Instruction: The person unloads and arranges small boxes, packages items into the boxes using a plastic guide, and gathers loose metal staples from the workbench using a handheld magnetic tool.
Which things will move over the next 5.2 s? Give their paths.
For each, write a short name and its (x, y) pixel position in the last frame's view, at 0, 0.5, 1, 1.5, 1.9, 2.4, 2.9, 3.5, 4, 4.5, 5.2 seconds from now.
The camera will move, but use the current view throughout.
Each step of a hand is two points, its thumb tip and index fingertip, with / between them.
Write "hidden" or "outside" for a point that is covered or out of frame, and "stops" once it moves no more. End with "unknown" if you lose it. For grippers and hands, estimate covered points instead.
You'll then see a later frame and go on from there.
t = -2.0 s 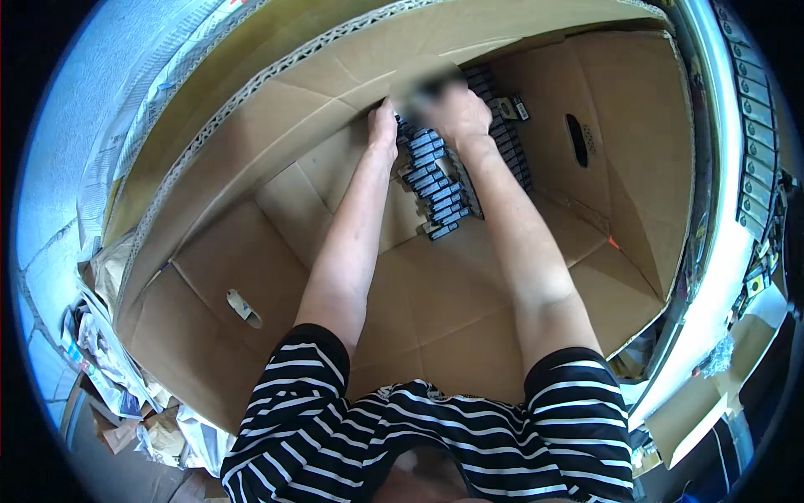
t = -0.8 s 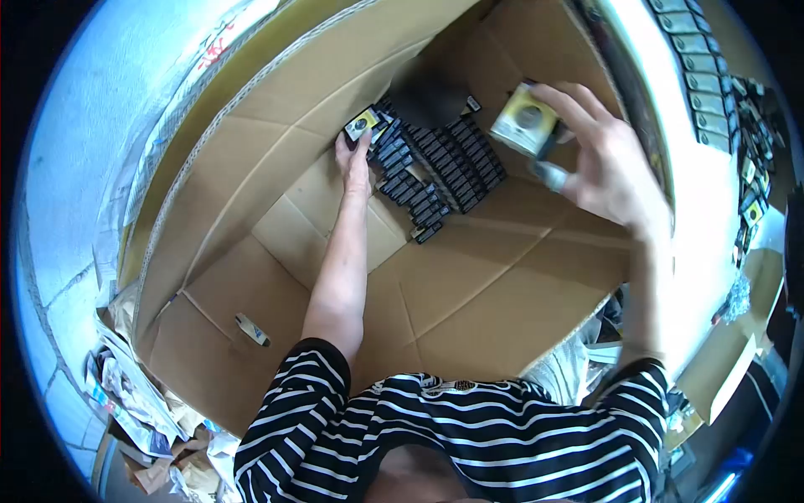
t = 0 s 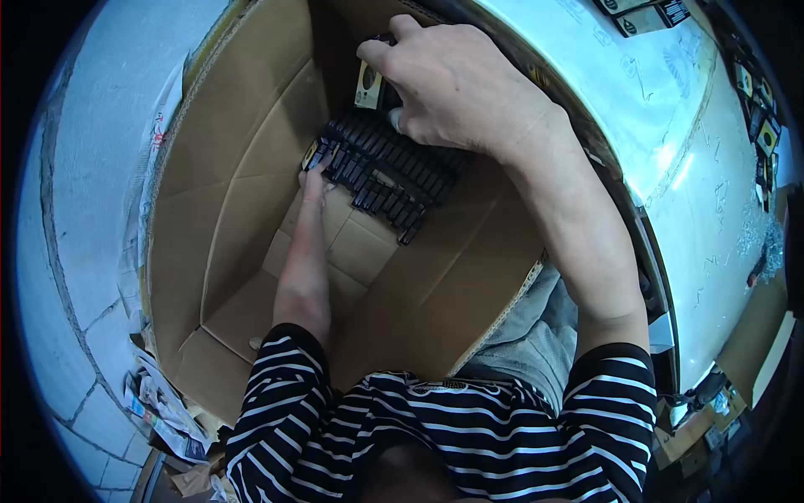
row of small black boxes: (371, 186) (357, 178) (351, 176) (359, 180) (356, 178) (370, 184) stops
left hand: (326, 157)/(326, 159) (329, 156)/(324, 155) (362, 224)/(364, 224) (385, 228)/(383, 234) (343, 196)/(357, 197) (320, 176)/(320, 171) (327, 147)/(321, 148) (324, 172)/(304, 170) (325, 164)/(317, 164) (387, 124)/(390, 103) (309, 163)/(296, 154)
right hand: (419, 92)/(379, 51) (410, 85)/(401, 68) (408, 82)/(397, 66) (416, 85)/(405, 68) (415, 86)/(401, 66) (419, 84)/(407, 68) (418, 82)/(405, 67) (414, 79)/(406, 65) (411, 85)/(405, 73) (397, 97)/(402, 67) (393, 93)/(373, 60)

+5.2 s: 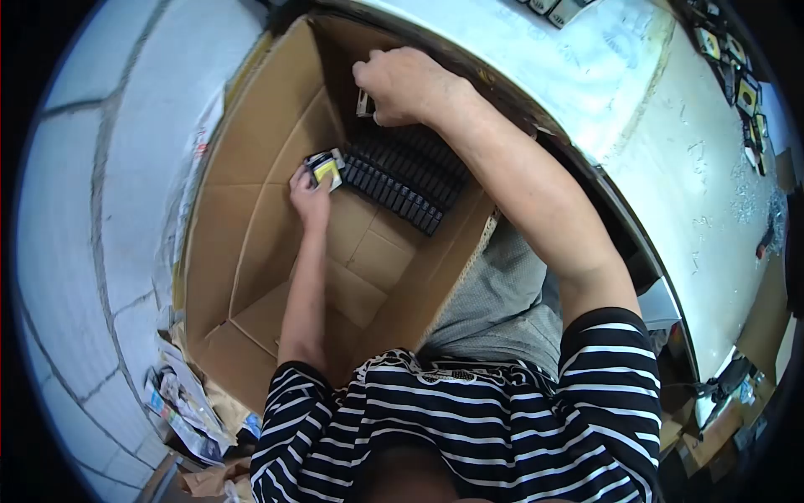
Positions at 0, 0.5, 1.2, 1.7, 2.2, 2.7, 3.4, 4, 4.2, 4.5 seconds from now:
small yellow and black box: (364, 102) (505, 291) (614, 434) (706, 330) (715, 259) (712, 231) (675, 79) (640, 92) stops
pair of small yellow and black boxes: (324, 169) (281, 261) (584, 432) (670, 323) (705, 255) (709, 226) (667, 51) (622, 39) stops
left hand: (329, 175)/(318, 168) (285, 326)/(273, 294) (554, 464)/(566, 479) (652, 367)/(670, 360) (698, 277)/(711, 262) (729, 239)/(718, 180) (663, 91)/(689, 41) unknown
right hand: (387, 107)/(371, 84) (522, 355)/(558, 297) (594, 456)/(643, 457) (688, 380)/(735, 348) (715, 292)/(751, 252) (711, 280)/(740, 247) (674, 288)/(696, 260) (773, 206)/(781, 194) (780, 210)/(787, 209) (759, 251)/(766, 249)

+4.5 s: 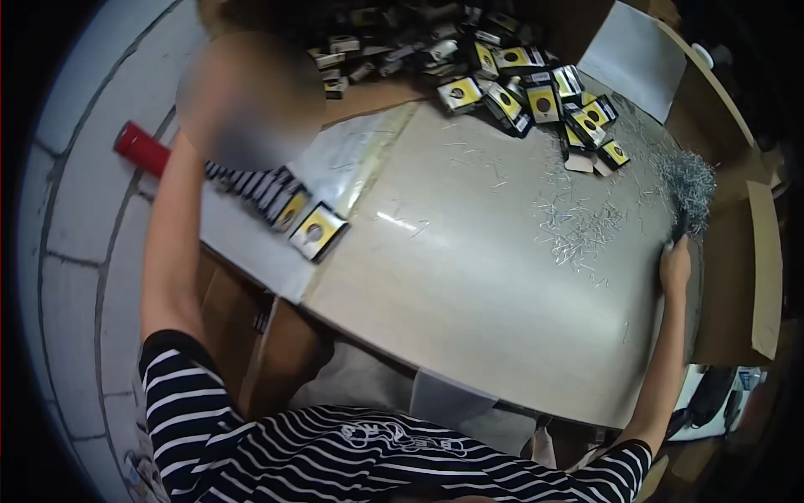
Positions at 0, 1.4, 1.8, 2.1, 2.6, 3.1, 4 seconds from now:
black magnetic wand with red tip: (678, 229) (627, 355) stops
clump of metal staples: (687, 184) (623, 355) (623, 355) (623, 355) (623, 355) (630, 345) (643, 325)
left hand: (237, 42)/(224, 61) outside outside outside outside (349, 362)/(341, 343) (383, 441)/(385, 434)
right hand: (668, 249)/(680, 238) (553, 440)/(555, 433) (547, 419)/(547, 417) (548, 422)/(547, 420) (550, 422)/(551, 424) (555, 421)/(556, 419) (614, 414)/(642, 392)

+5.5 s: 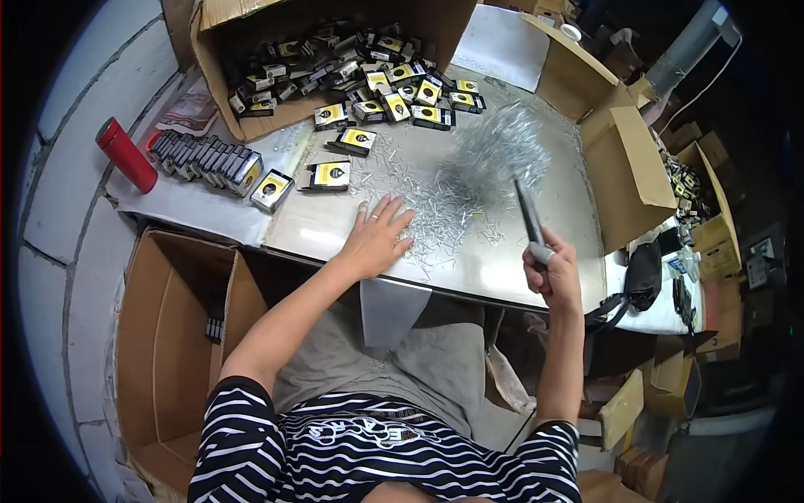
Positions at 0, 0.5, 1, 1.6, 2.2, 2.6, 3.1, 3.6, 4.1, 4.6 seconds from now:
small yellow and black box: (271, 190) (271, 190) (271, 190) (271, 190) (269, 177) (267, 168) (268, 181) (269, 194) stops
black magnetic wand with red tip: (530, 220) (539, 160) (564, 112) (509, 190) (558, 131) (595, 128) (580, 172) (571, 205) stops
small yellow and black box: (329, 176) (329, 176) (329, 176) (329, 176) (329, 176) (329, 176) (329, 176) (340, 160) (336, 343) (358, 363)
clump of metal staples: (502, 148) (524, 103) (540, 56) (497, 135) (539, 100) (587, 96) (572, 153) (570, 159) stops
right hand: (533, 247)/(525, 227) (542, 175)/(539, 177) (583, 124)/(560, 111) (515, 207)/(506, 203) (565, 136)/(555, 129) (604, 131)/(597, 136) (585, 177)/(583, 182) (435, 262)/(414, 232) (434, 261)/(425, 240) (440, 245)/(435, 220)

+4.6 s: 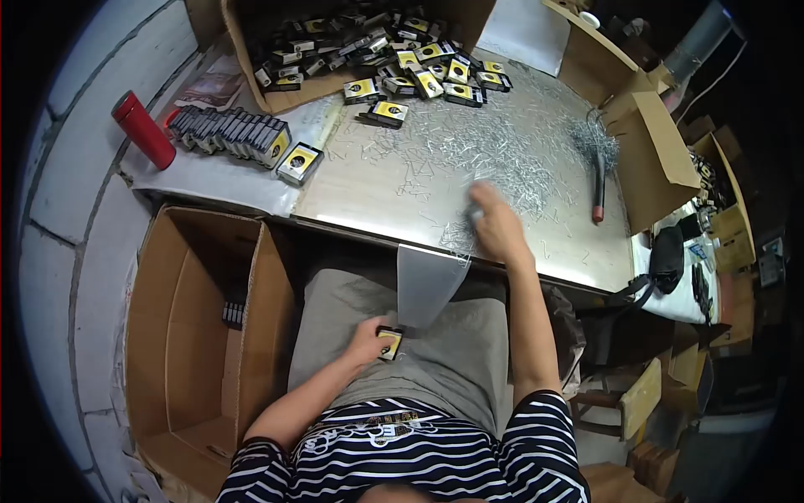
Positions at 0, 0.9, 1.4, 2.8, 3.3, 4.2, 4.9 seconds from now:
small yellow and black box: (388, 342) (405, 347) (405, 343) (396, 353) (398, 352) (413, 339) (412, 330)
left hand: (394, 338)/(393, 324) (411, 341)/(415, 331) (407, 345)/(411, 324) (410, 364)/(403, 338) (389, 351)/(392, 310) (423, 345)/(418, 306) (416, 322)/(403, 275)
right hand: (479, 215)/(473, 190) (449, 291)/(442, 244) (457, 349)/(442, 319) (423, 353)/(420, 344) (431, 351)/(421, 337) (426, 326)/(420, 314) (427, 307)/(414, 293)

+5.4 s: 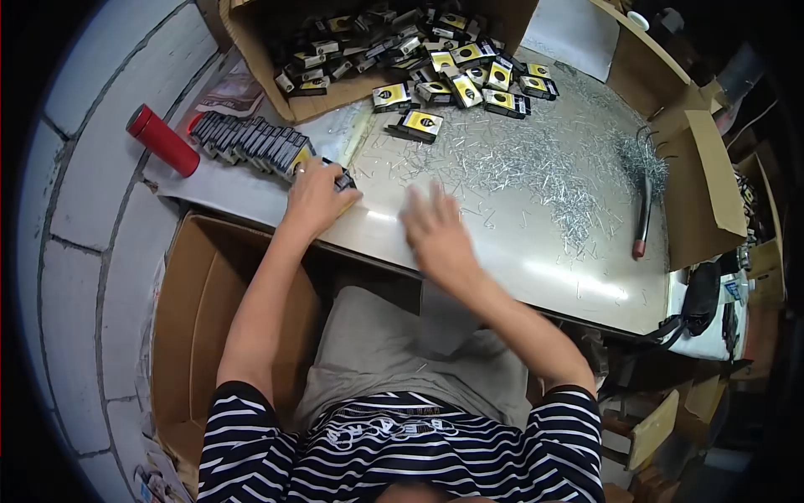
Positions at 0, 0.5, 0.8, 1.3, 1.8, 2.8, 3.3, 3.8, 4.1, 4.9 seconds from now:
small yellow and black box: (340, 180) (328, 180) (320, 181) (320, 181) (320, 181) (320, 181) (320, 181) (320, 181) (320, 181) hidden
small yellow and black box: (420, 124) (420, 124) (433, 113) (376, 348) (426, 371) (415, 387) (412, 390) (416, 376) (419, 374) (339, 186)
left hand: (356, 196)/(336, 179) (359, 163)/(368, 124) (409, 121)/(421, 111) (382, 362)/(387, 318) (432, 364)/(432, 357) (415, 389)/(416, 366) (420, 410)/(402, 365) (419, 381)/(400, 333) (424, 380)/(401, 320) (397, 101)/(396, 65)
right hand: (424, 240)/(410, 211) (495, 241)/(484, 216) (514, 246)/(495, 211) (515, 250)/(514, 220) (452, 327)/(454, 287) (448, 379)/(444, 365) (453, 377)/(438, 351) (427, 364)/(419, 359) (432, 358)/(426, 348) (408, 184)/(403, 153)

